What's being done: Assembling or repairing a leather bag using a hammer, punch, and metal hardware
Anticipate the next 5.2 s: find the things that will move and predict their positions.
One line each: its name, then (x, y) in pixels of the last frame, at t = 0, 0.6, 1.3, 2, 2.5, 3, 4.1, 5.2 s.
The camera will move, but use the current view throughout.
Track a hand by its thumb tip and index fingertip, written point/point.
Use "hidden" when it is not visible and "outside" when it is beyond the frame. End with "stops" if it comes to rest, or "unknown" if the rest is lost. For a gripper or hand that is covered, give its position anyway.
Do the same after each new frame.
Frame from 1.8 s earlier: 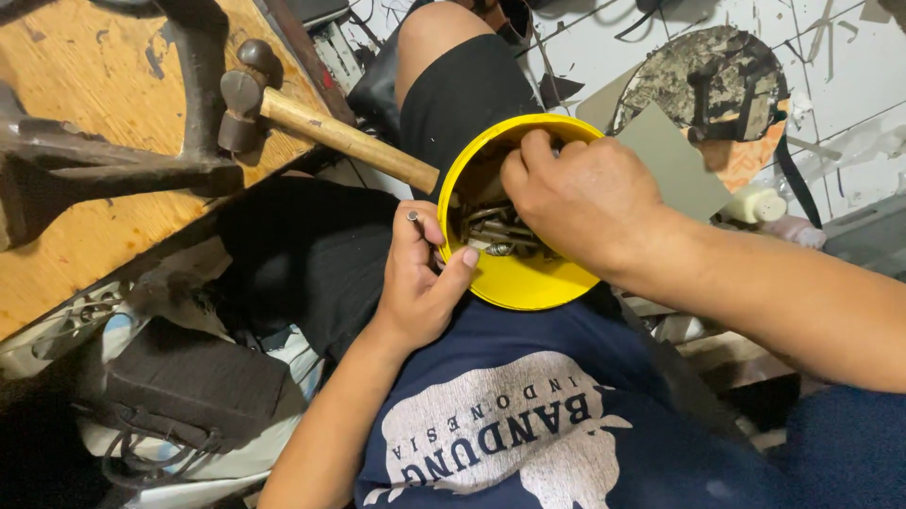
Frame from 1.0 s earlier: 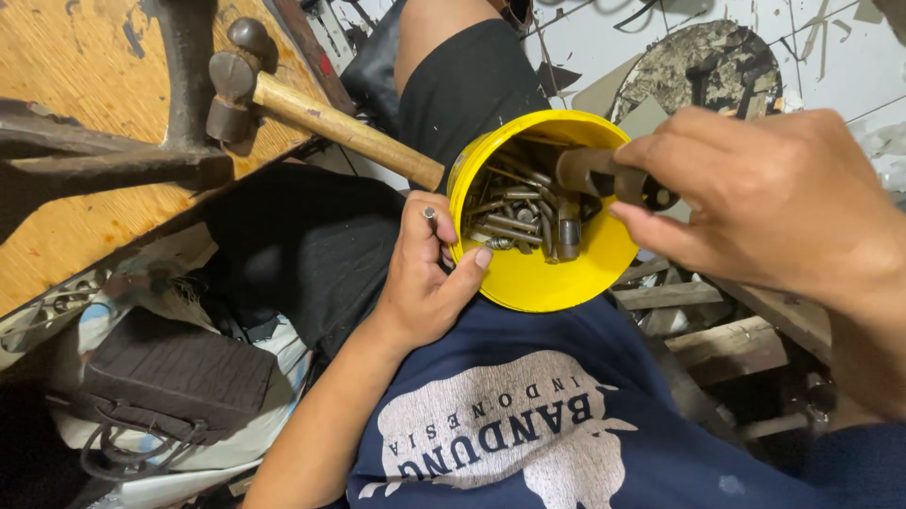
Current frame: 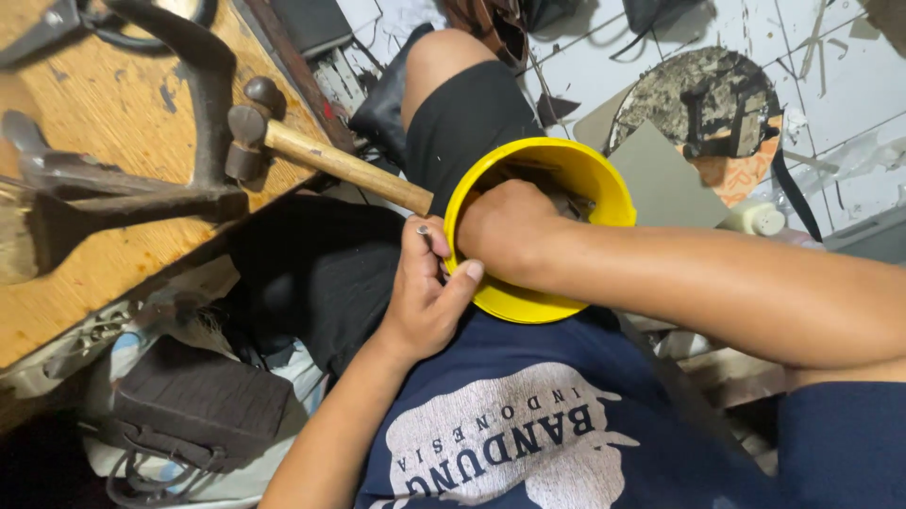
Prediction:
yellow plastic tub: (538, 230) (518, 234) (526, 253) (527, 250) (533, 238) (527, 248) (510, 257) (536, 250)
thin metal setting rod: (428, 240) (417, 246) (427, 267) (421, 275) (429, 257) (436, 257) hidden (431, 264)
hole punch with dark grip: hidden (534, 219) (642, 182) hidden hidden hidden (573, 230) (634, 225)
left hand: (472, 265)/(442, 259) (457, 265)/(428, 261) (464, 283)/(437, 275) (465, 289)/(434, 284) (471, 275)/(439, 271) (474, 271)/(440, 260) (471, 282)/(451, 266) (473, 277)/(448, 270)
right hand: (471, 234)/(477, 241) (511, 192)/(505, 199) (649, 171)/(617, 173) (508, 212)/(518, 224) (474, 219)/(485, 233) (479, 233)/(480, 230) (566, 243)/(541, 225) (597, 235)/(614, 179)

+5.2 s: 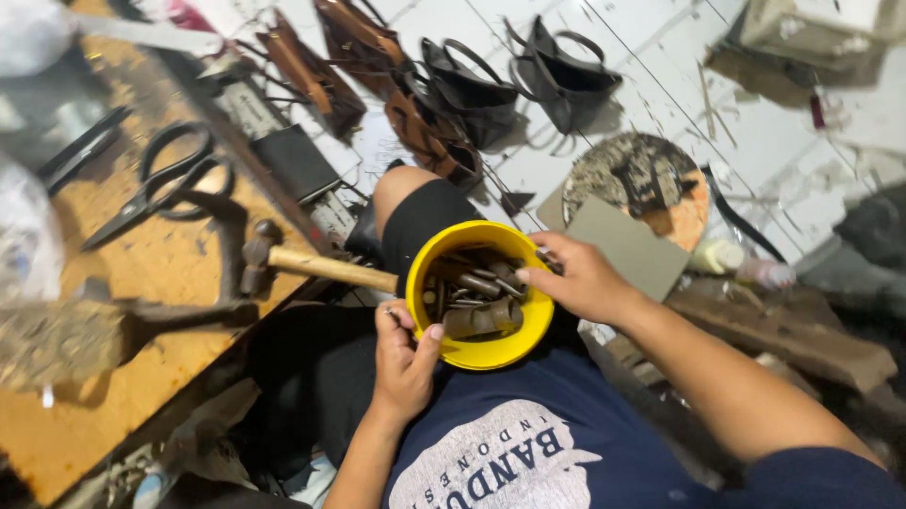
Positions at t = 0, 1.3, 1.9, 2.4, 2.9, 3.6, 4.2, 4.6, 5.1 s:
yellow plastic tub: (480, 296) (618, 203) (611, 224) stops
thin metal setting rod: (398, 322) (335, 358) (313, 370) (263, 375) (230, 469) (173, 483) (62, 164) (85, 136) (101, 122)
hole punch with dark grip: (549, 260) hidden hidden hidden hidden (408, 205) (437, 200) (417, 192) (330, 143)
small brass hardware plate: hidden hidden hidden hidden hidden hidden (64, 144) (91, 138) (118, 131)
left hand: (434, 327)/(413, 326) (341, 367)/(346, 351) (322, 375)/(321, 360) (276, 375)/(270, 359) (230, 465)/(229, 446) (179, 473)/(188, 456) (75, 185)/(63, 160) (104, 150)/(112, 152) (119, 142)/(114, 144)
right hand: (522, 274)/(525, 230) (644, 223)/(653, 194) (607, 272)/(621, 270) unknown

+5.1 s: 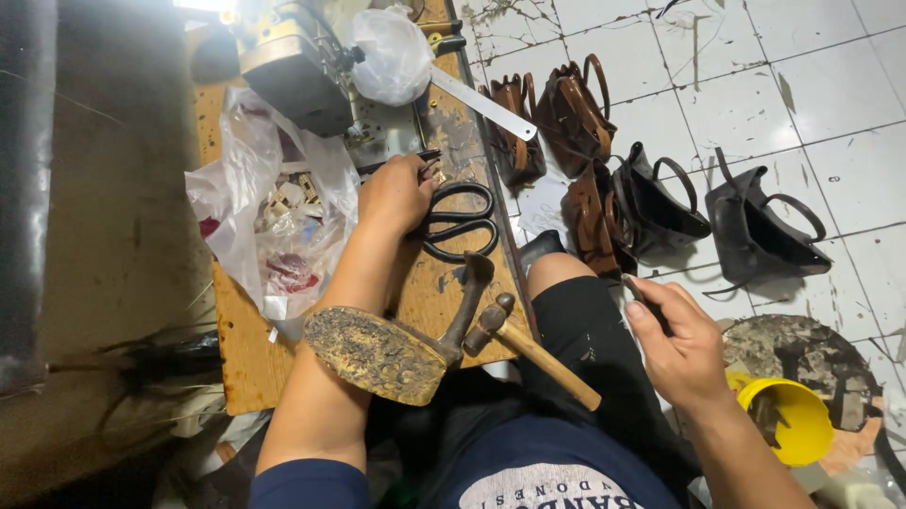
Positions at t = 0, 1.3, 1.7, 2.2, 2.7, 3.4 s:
thin metal setting rod: (429, 164) (399, 246) (397, 253) (403, 264) (396, 249) (394, 238)
hole punch with dark grip: (636, 290) (445, 256) (439, 258) (441, 263) (451, 269) (490, 299)
small brass hardware plate: (436, 175) (418, 241) (415, 248) (423, 259) (422, 249) (417, 236)
left hand: (434, 184)/(425, 181) (428, 248)/(420, 235) (424, 253)/(417, 245) (427, 266)/(422, 257) (424, 259)/(416, 246) (422, 245)/(413, 232)
right hand: (636, 300)/(631, 279) (455, 271)/(449, 254) (451, 273)/(445, 256) (456, 274)/(449, 260) (469, 276)/(453, 268) (500, 298)/(490, 288)

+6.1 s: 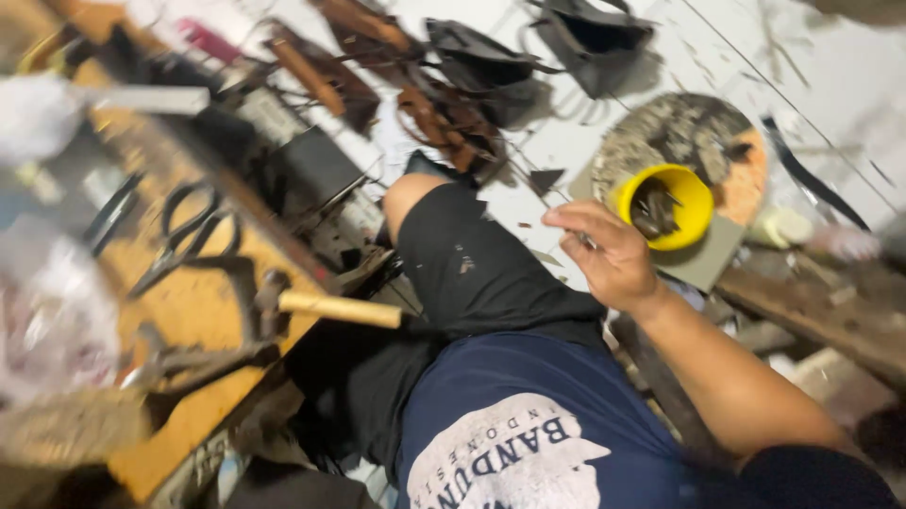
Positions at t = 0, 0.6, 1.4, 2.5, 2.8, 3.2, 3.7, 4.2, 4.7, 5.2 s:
thin metal setting rod: hidden (363, 456) outside hidden hidden hidden hidden outside outside outside
hole punch with dark grip: (583, 240) (404, 390) (288, 470) (343, 410) (351, 395) (356, 396) (285, 480) outside outside outside
grey-brown textured leather handbag: outside outside outside outside outside (303, 505) outside outside outside outside
right hand: (564, 234)/(551, 217) (398, 399)/(377, 399) (290, 477)/(268, 471) (350, 423)/(337, 411) (358, 408)/(350, 399) (360, 408)/(357, 397) (310, 453)/(306, 437) outside outside outside

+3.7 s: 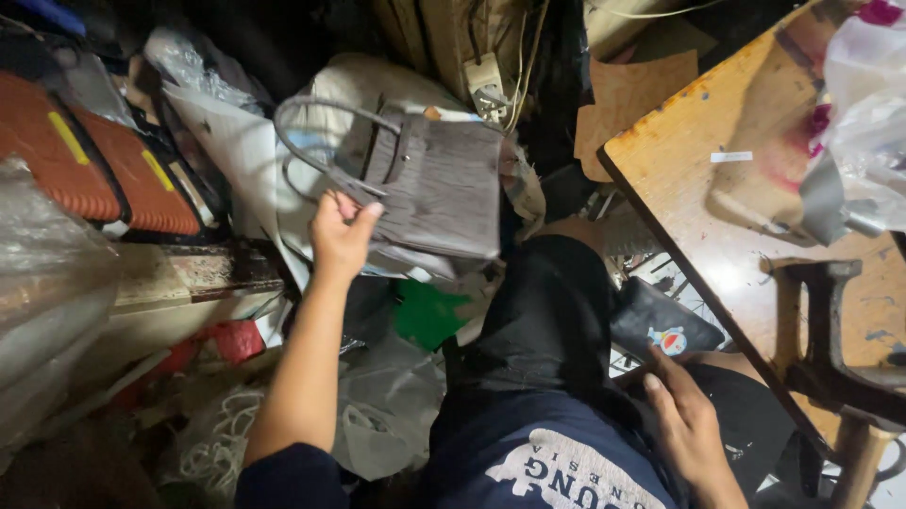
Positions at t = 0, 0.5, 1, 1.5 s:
thin metal setting rod: hidden (439, 292) (686, 414) (777, 451)
hole punch with dark grip: (700, 412) (740, 414) outside outside
grey-brown textured leather handbag: (432, 184) (536, 326) (664, 408) (691, 408)
left hand: (373, 206)/(346, 214) (497, 317)/(447, 322) (741, 463)/(693, 450) (832, 501)/(784, 481)
right hand: (655, 380)/(648, 354) (738, 444)/(754, 422) outside outside

